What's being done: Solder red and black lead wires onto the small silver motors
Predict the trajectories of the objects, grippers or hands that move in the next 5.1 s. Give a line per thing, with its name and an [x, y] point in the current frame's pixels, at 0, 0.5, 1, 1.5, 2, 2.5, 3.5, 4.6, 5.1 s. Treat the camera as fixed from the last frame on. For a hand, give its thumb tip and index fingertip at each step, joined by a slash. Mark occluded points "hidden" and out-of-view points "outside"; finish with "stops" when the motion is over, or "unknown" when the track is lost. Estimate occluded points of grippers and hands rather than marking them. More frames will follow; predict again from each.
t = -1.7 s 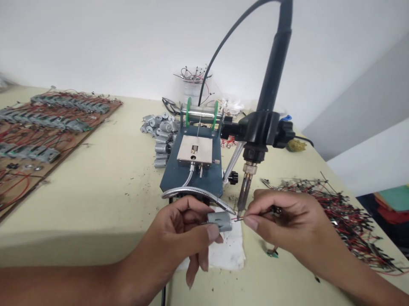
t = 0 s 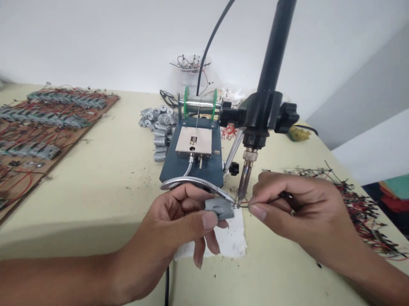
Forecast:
small silver motor: [219, 209] [220, 208] [219, 209] [219, 209] [221, 210] [220, 210] [220, 211] [218, 232] [214, 259]
red and black lead wires with small green board: [261, 203] [259, 204] [260, 206] [259, 204] [259, 203] [258, 205] [258, 204] [260, 218] [265, 232]
left hand: [224, 212]/[218, 214] [226, 211]/[218, 213] [226, 212]/[218, 215] [228, 215]/[219, 218] [228, 212]/[219, 218] [228, 215]/[216, 217] [224, 218]/[215, 216] [230, 244]/[202, 231] [223, 270]/[197, 255]
right hand: [247, 207]/[253, 211] [247, 205]/[255, 213] [247, 206]/[255, 213] [246, 204]/[255, 213] [246, 207]/[256, 213] [244, 207]/[254, 213] [243, 208]/[254, 212] [253, 222]/[257, 222] [269, 248]/[271, 253]

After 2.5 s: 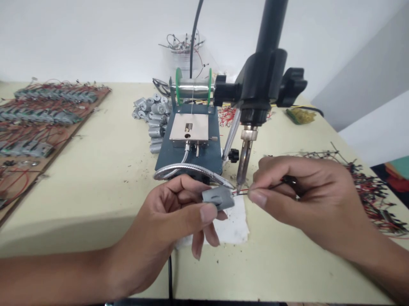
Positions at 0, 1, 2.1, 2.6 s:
small silver motor: [218, 198] [218, 199] [218, 221] [214, 248]
red and black lead wires with small green board: [259, 190] [259, 190] [262, 204] [268, 218]
left hand: [227, 203]/[214, 206] [222, 206]/[213, 204] [230, 232]/[201, 221] [223, 259]/[196, 244]
right hand: [244, 194]/[255, 199] [243, 195]/[255, 198] [255, 209]/[259, 209] [272, 233]/[274, 238]

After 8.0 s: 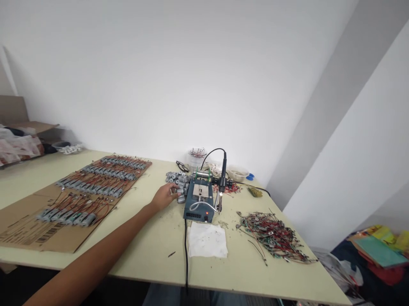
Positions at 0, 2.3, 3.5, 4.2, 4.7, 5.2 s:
left hand: [180, 193]/[178, 189] [174, 179]/[178, 184] unknown

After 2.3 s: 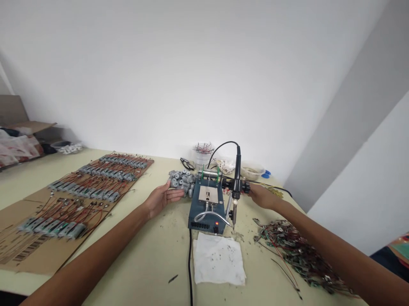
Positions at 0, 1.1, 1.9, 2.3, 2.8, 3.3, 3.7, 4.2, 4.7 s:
right hand: [240, 191]/[241, 189] [260, 198]/[263, 205] [240, 225]/[241, 229] [238, 230]/[239, 233] [237, 229]/[239, 231] stops

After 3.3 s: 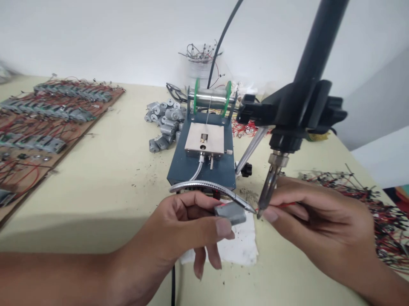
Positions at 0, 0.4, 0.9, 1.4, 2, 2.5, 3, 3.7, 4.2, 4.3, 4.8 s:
small silver motor: [230, 213] [237, 216] [237, 218] [237, 219] [236, 219] [244, 305] outside [240, 283] [240, 283] [240, 281] [241, 294]
red lead wire with small connector: [281, 206] [291, 208] [292, 211] [289, 211] [288, 212] outside outside outside outside outside outside
red and black lead wires with small green board: hidden hidden hidden hidden hidden hidden hidden [326, 177] [335, 171] [359, 168] [397, 170]
left hand: [240, 221]/[226, 220] [243, 220]/[232, 222] [244, 223]/[228, 222] [245, 225]/[236, 229] [244, 223]/[235, 227] outside/[226, 283] outside/[240, 298] [245, 272]/[238, 276] [240, 263]/[234, 271] [238, 260]/[232, 268] [251, 285]/[237, 276]
right hand: [260, 206]/[266, 215] [270, 210]/[275, 217] [268, 211]/[273, 218] [266, 211]/[270, 216] [266, 214]/[270, 222] [344, 149]/[343, 158] [327, 179]/[321, 176] [336, 167]/[333, 169] [349, 153]/[342, 160] [358, 146]/[348, 154] outside

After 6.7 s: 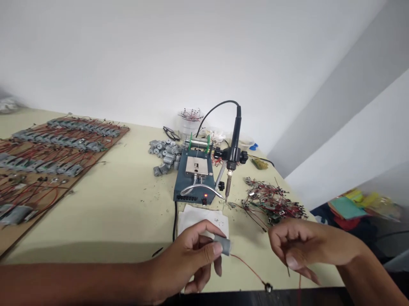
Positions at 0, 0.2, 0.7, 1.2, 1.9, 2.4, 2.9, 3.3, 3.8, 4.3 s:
small silver motor: [222, 246] [221, 237] [215, 212] [213, 212] [213, 211] [214, 210] [218, 202] [218, 202] [218, 204] [218, 244]
red lead wire with small connector: [249, 268] [248, 256] [229, 212] [225, 207] [225, 206] [225, 206] [226, 204] [228, 203] [229, 201] [241, 240]
red and black lead wires with small green board: [298, 274] [272, 243] [244, 220] [236, 218] [241, 217] [241, 217] [241, 201] [240, 200] [241, 202] [247, 240]
left hand: [230, 242]/[224, 244] [223, 229]/[224, 233] [221, 210]/[212, 211] [219, 214]/[209, 214] [219, 211]/[210, 213] [219, 211]/[212, 212] [221, 201]/[214, 204] [220, 202]/[215, 205] [221, 203]/[213, 206] [220, 242]/[205, 237]
right hand: [288, 266]/[286, 265] [264, 238]/[264, 238] [237, 218]/[235, 221] [229, 210]/[229, 213] [226, 212]/[232, 213] [227, 209]/[232, 212] [230, 204]/[235, 206] [230, 200]/[234, 205] [229, 210]/[235, 208] [246, 248]/[235, 220]

